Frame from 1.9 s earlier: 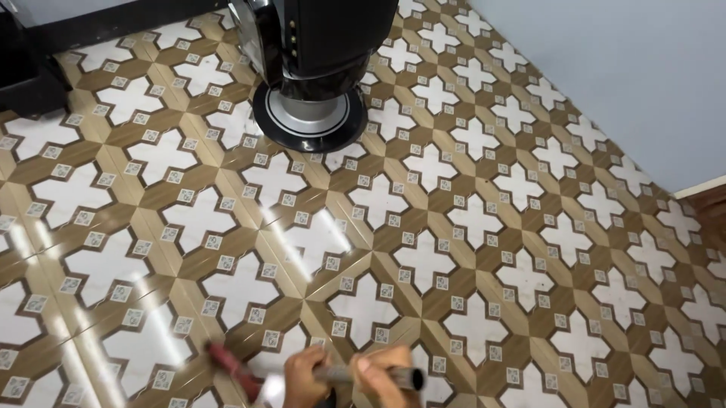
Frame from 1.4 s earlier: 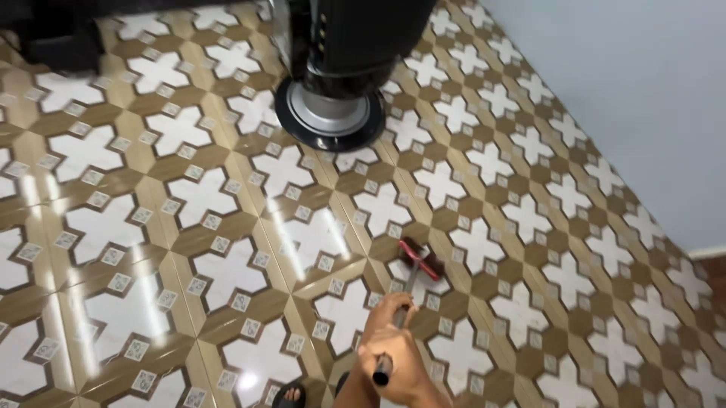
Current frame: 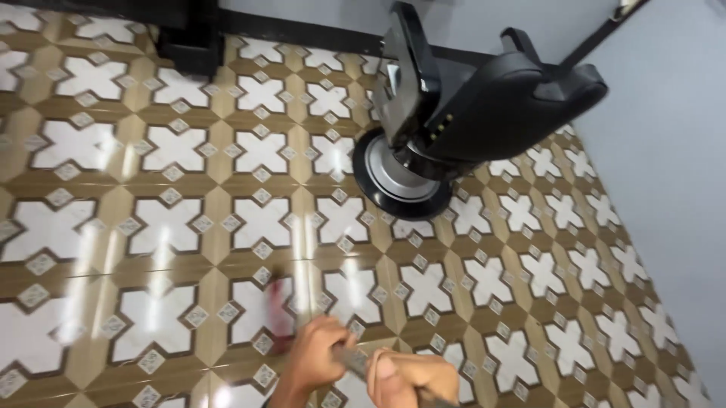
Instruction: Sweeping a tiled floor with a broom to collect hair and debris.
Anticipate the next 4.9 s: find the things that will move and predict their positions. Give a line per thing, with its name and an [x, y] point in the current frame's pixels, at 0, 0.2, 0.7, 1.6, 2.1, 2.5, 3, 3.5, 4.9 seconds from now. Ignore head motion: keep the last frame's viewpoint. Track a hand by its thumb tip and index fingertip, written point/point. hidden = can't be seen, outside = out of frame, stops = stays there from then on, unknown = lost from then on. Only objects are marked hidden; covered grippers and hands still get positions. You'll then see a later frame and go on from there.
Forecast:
red broom with metal handle: [346, 356] [208, 387] [371, 261] [329, 235] [256, 231] [265, 199] [382, 150] [366, 131] [243, 101]
left hand: [348, 346]/[339, 349] [281, 370]/[272, 376] [378, 289]/[370, 281] [363, 254]/[355, 256] [315, 248]/[301, 249] [304, 225]/[303, 220] [400, 191]/[388, 192] [374, 160]/[367, 155] [285, 123]/[279, 128]
right hand: [380, 358]/[377, 392] [331, 360]/[332, 390] [321, 331]/[333, 342] [371, 247]/[373, 271] [353, 222]/[355, 242] [349, 221]/[340, 229] [375, 166]/[371, 174] [323, 138]/[326, 153] [273, 95]/[289, 110]

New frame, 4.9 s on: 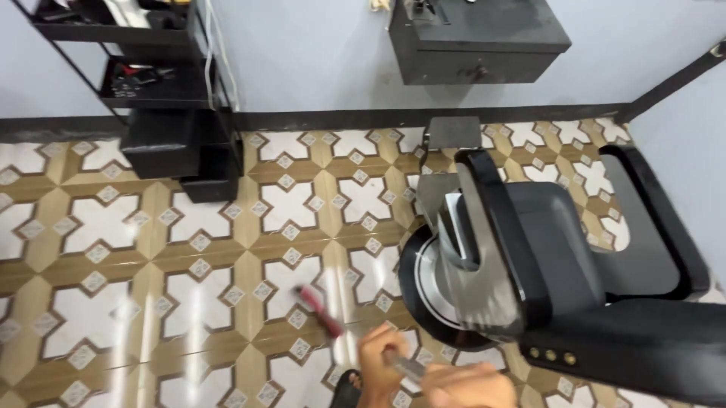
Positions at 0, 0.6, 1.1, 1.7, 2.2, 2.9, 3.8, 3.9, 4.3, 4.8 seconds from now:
red broom with metal handle: [361, 340] [416, 231] [433, 219] [274, 359] [353, 197] [180, 248] [307, 135] [326, 160] [295, 157] [270, 62]
left hand: [403, 336]/[397, 344] [426, 248]/[420, 255] [446, 233]/[435, 236] [316, 329]/[313, 332] [374, 220]/[367, 219] [239, 260]/[235, 260] [343, 177]/[345, 166] [338, 185]/[337, 176] [336, 179]/[333, 173] [299, 96]/[301, 71]
right hand: [430, 404]/outside [412, 326]/[433, 333] [421, 267]/[435, 276] [350, 291]/[369, 307] [328, 237]/[329, 239] [252, 231]/[258, 249] [357, 129]/[354, 155] [366, 127]/[365, 155] [317, 127]/[326, 145] [264, 23]/[266, 40]

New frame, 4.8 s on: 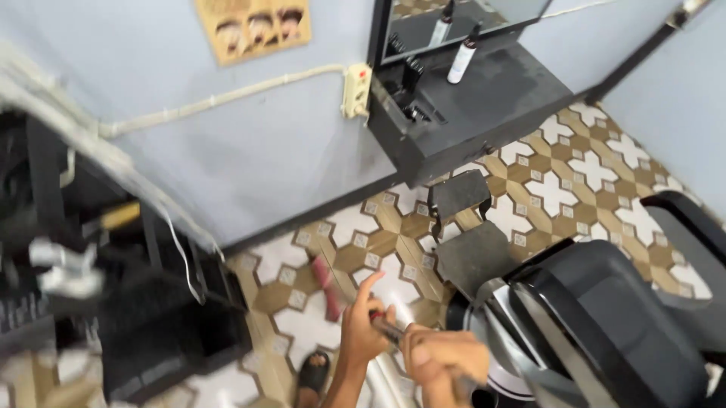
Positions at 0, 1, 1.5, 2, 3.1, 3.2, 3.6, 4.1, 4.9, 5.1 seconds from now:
red broom with metal handle: [377, 321] [360, 250] [406, 278] [445, 301] [415, 365] [442, 354] [439, 345] [517, 310] [570, 280] [637, 293]
left hand: [390, 309]/[381, 273] [393, 276]/[370, 282] [410, 305]/[402, 310] [431, 320]/[420, 321] [407, 367]/[397, 365] [435, 371]/[426, 366] [440, 353]/[429, 355] [557, 326]/[541, 327] [579, 296]/[563, 307] [607, 311]/[594, 310]
right hand: [421, 352]/[425, 369] [366, 290]/[385, 311] unknown

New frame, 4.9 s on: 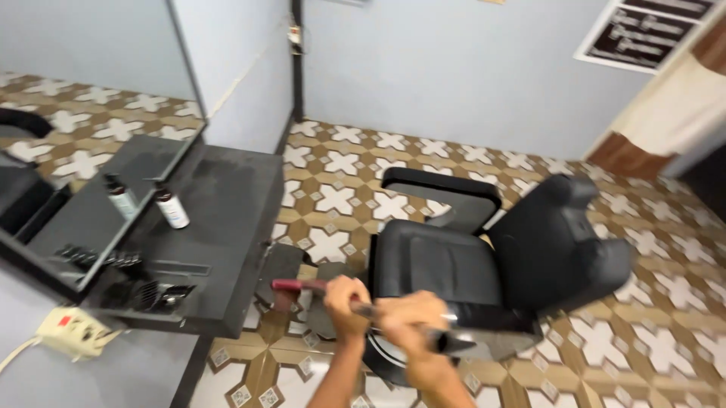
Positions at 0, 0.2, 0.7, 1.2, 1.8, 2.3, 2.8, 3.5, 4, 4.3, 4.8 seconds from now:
red broom with metal handle: [327, 295] [367, 257] [409, 340] [517, 359] [622, 380] outside [590, 350] outside [654, 384] outside [636, 353]
left hand: [358, 280]/[357, 297] [383, 267]/[376, 275] [446, 340]/[437, 351] [505, 398]/[499, 390] [624, 405]/[605, 390] outside [566, 387]/[573, 382] outside outside outside [634, 397]/[628, 394]
right hand: [388, 325]/[403, 335] [381, 331]/[398, 343] [567, 312]/[571, 355] [544, 388]/[547, 388] [668, 370]/[661, 374] outside outside outside outside outside outside

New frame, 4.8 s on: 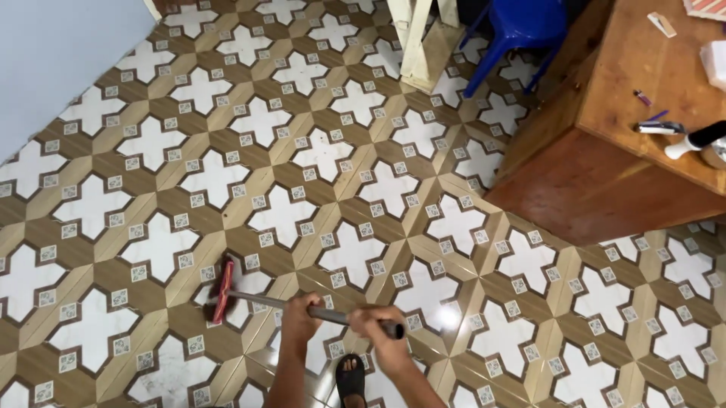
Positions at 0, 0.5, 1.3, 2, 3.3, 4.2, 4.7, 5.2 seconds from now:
red broom with metal handle: [279, 304] [466, 262] [443, 221] [366, 179] [468, 148] [504, 123] [354, 117] [507, 76]
left hand: [323, 300]/[318, 305] [489, 272]/[485, 273] [485, 259]/[472, 265] [395, 218]/[397, 215] [487, 175]/[486, 174] [513, 151]/[511, 156] [378, 147]/[379, 143] [520, 102]/[505, 109]
right hand: [361, 319]/[369, 337] [492, 250]/[478, 259] [527, 174]/[512, 205] [453, 189]/[451, 205] [487, 118]/[482, 128] [554, 67]/[547, 82] [430, 105]/[432, 123] [541, 41]/[545, 55]

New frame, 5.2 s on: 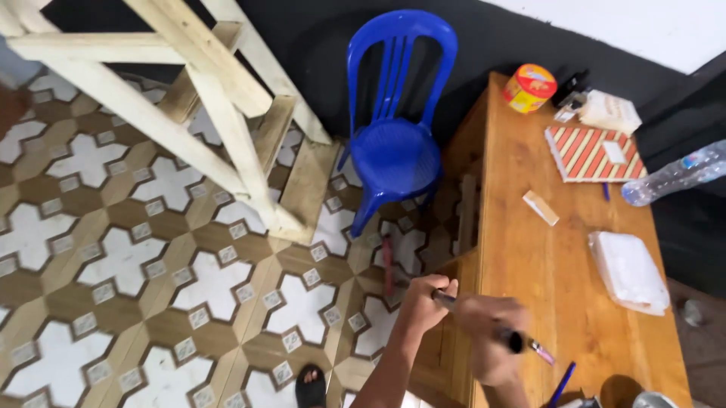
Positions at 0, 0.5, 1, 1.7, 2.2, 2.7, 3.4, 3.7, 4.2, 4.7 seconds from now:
red broom with metal handle: [431, 294] [332, 272] [343, 202] [365, 198] [354, 264] [408, 220] [238, 347] [264, 326] outside outside
left hand: [456, 283]/[441, 296] [380, 258]/[369, 279] [370, 219]/[360, 217] [393, 212]/[387, 215] [385, 266]/[379, 274] [421, 235]/[412, 237] [304, 325]/[294, 317] [330, 275]/[322, 270] outside/[215, 404] outside
right hand: [466, 312]/[477, 328] [406, 279]/[433, 293] [365, 244]/[377, 256] [424, 213]/[430, 233] [446, 263]/[454, 287] [398, 268]/[409, 279] [357, 337]/[369, 360] [322, 281]/[324, 286] outside outside

